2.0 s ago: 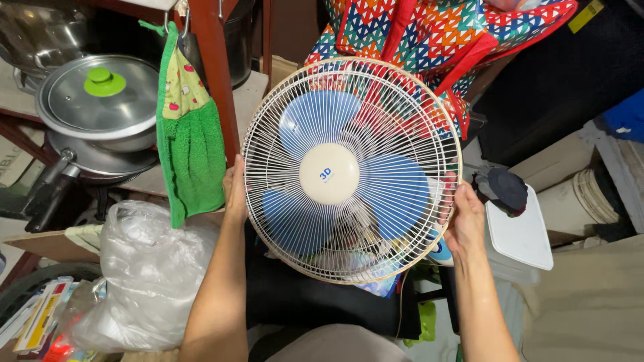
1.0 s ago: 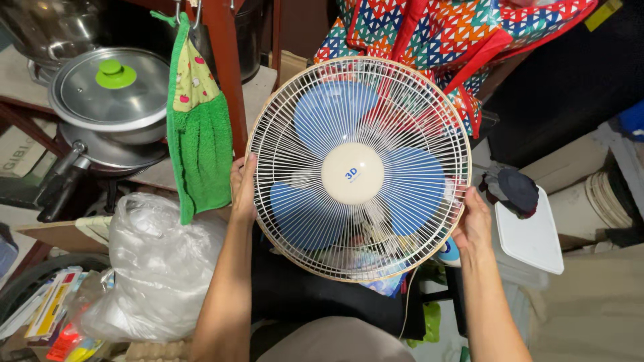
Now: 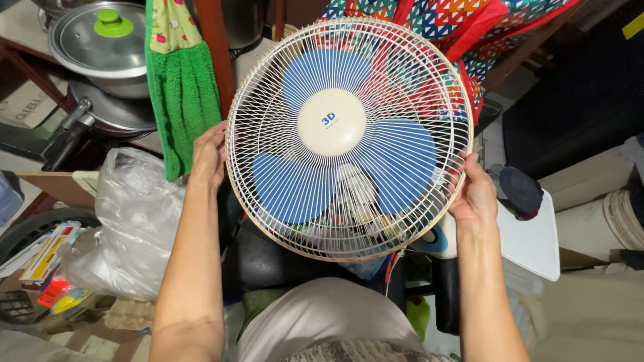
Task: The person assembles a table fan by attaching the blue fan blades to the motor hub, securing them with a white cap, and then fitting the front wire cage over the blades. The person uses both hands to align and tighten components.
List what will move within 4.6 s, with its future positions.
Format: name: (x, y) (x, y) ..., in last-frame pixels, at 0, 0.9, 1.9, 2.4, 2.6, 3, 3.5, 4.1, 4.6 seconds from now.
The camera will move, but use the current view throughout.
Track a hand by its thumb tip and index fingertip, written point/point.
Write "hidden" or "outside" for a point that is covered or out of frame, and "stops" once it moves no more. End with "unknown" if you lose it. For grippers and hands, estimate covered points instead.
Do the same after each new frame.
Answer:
table fan with blue blades and white wire cage: (346, 137) (339, 131) (342, 135) (337, 139) (339, 146) (335, 150) (342, 135) (333, 143) (326, 140)
left hand: (220, 133)/(230, 123) (221, 125)/(230, 115) (231, 122)/(229, 115) (227, 125)/(230, 117) (229, 127)/(230, 119) (222, 123)/(228, 118) (213, 126)/(226, 126) (222, 136)/(224, 131) (216, 134)/(225, 131)
right hand: (473, 153)/(460, 155) (460, 167)/(448, 167) (444, 193)/(441, 184) (435, 205)/(432, 198) (449, 198)/(442, 190) (456, 191)/(435, 185) (459, 176)/(436, 170) (444, 180)/(425, 175) (439, 176)/(437, 178)

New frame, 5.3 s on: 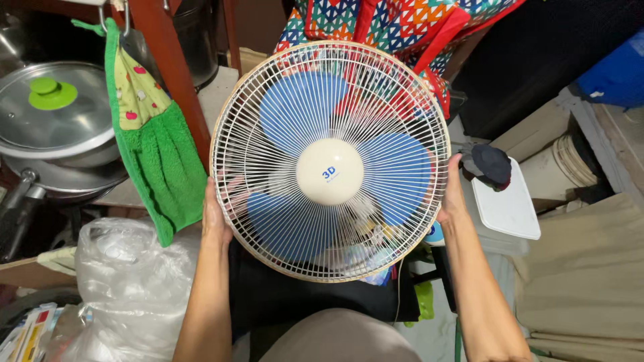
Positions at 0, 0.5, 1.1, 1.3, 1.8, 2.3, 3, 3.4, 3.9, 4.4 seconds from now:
table fan with blue blades and white wire cage: (330, 164) (392, 143) (399, 175) (399, 183) (398, 186) (389, 178) (386, 198) (385, 199) (382, 195) (398, 195)
left hand: (208, 178)/(225, 168) (257, 101)/(275, 104) (298, 107)/(312, 114) (296, 111)/(310, 118) (295, 93)/(309, 108) (309, 75)/(319, 93) (298, 93)/(306, 102) (309, 93)/(314, 113) (328, 88)/(323, 92) (335, 85)/(324, 88)
right hand: (460, 156)/(422, 152) (516, 190)/(469, 173) (503, 237)/(465, 216) (505, 247)/(465, 226) (508, 269)/(469, 249) (492, 271)/(454, 244) (486, 276)/(446, 255) (479, 271)/(442, 253) (500, 261)/(488, 244) (449, 177)/(470, 142)

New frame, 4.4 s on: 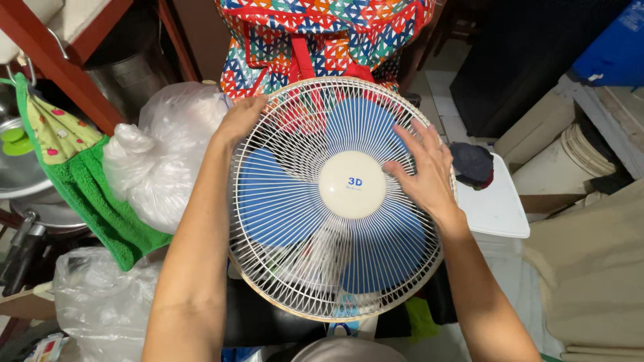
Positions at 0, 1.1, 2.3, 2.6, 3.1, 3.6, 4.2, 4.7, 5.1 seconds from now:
knotted translucent plastic bag with contents: (169, 156) (169, 156) (169, 156) (169, 156) (169, 156) (169, 156) (153, 187) (123, 207) (110, 287)
left hand: (264, 96)/(262, 101) (279, 98)/(272, 105) (287, 117)/(278, 111) (265, 119)/(253, 116) (272, 121)/(249, 114) (258, 134)/(236, 116) (165, 178)/(112, 167) (119, 161)/(74, 171) (96, 187)/(57, 183)
right hand: (383, 170)/(399, 130) (335, 68)/(325, 40) (327, 91)/(329, 81) (406, 101)/(405, 104) (401, 90)/(403, 82) (294, 134)/(296, 104) (292, 129)/(291, 102) stops

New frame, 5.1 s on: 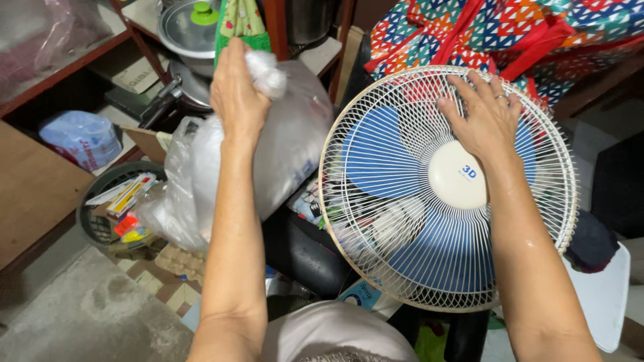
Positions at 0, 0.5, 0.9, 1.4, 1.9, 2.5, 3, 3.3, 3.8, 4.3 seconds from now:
table fan with blue blades and white wire cage: (451, 186) (449, 183) (445, 179) (441, 182) (438, 185) (438, 181) (434, 181) (437, 178) stops
knotted translucent plastic bag with contents: (270, 139) (189, 147) (202, 162) (214, 167) stops
left hand: (264, 68)/(245, 49) (205, 104)/(182, 92) (265, 161)/(225, 132) (318, 124)/(307, 115) (338, 125)/(334, 124) (341, 122)/(333, 121) (337, 122)/(327, 120) (338, 120)/(334, 119) (346, 117)/(345, 122) (348, 118)/(347, 124)
right hand: (438, 103)/(452, 77) (432, 103)/(446, 80) (427, 101)/(441, 76) (429, 104)/(445, 78) (578, 162)/(589, 159) (590, 179)/(568, 180) (586, 174)/(565, 181) (589, 178)/(565, 179) (583, 194)/(566, 198) (582, 185)/(567, 193)

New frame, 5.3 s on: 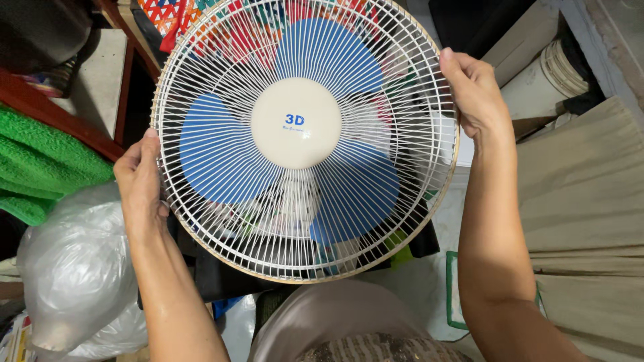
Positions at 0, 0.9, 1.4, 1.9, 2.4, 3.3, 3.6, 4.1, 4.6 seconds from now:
left hand: (151, 134)/(168, 143) (155, 127)/(165, 124) (158, 125)/(166, 127) (158, 125)/(165, 127) (159, 123)/(166, 128) (161, 126)/(170, 130) (160, 125)/(172, 133) (165, 170)/(162, 146) (161, 196)/(192, 175)
right hand: (445, 54)/(431, 72) (440, 76)/(425, 80) (433, 76)/(426, 81) (435, 78)/(432, 84) (433, 72)/(433, 78) (429, 77)/(420, 90) (429, 78)/(417, 92) (440, 99)/(429, 101) (435, 95)/(426, 96)

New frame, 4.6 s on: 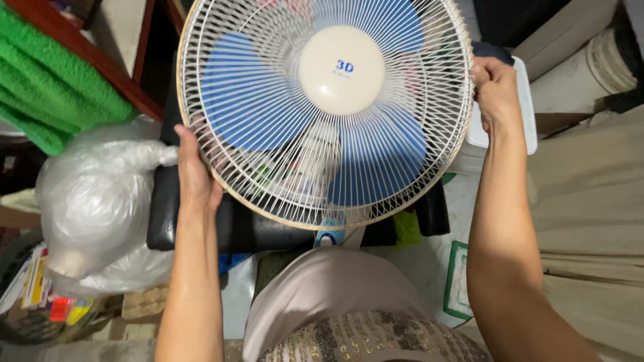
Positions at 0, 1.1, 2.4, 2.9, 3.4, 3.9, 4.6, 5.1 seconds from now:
table fan with blue blades and white wire cage: (329, 86) (338, 86) (341, 85) (342, 82) (346, 88) (345, 93) (335, 98) (335, 104)
left hand: (178, 126)/(211, 113) (189, 137)/(195, 126) (189, 105)/(199, 95) (189, 60)/(198, 68) (214, 7)/(215, 28) (214, 12)/(213, 21) outside outside
right hand: (473, 65)/(464, 66) (496, 36)/(474, 46) (486, 57)/(473, 55) (485, 61)/(471, 60) (484, 61)/(471, 64) (484, 48)/(474, 50) (467, 33)/(458, 33) outside

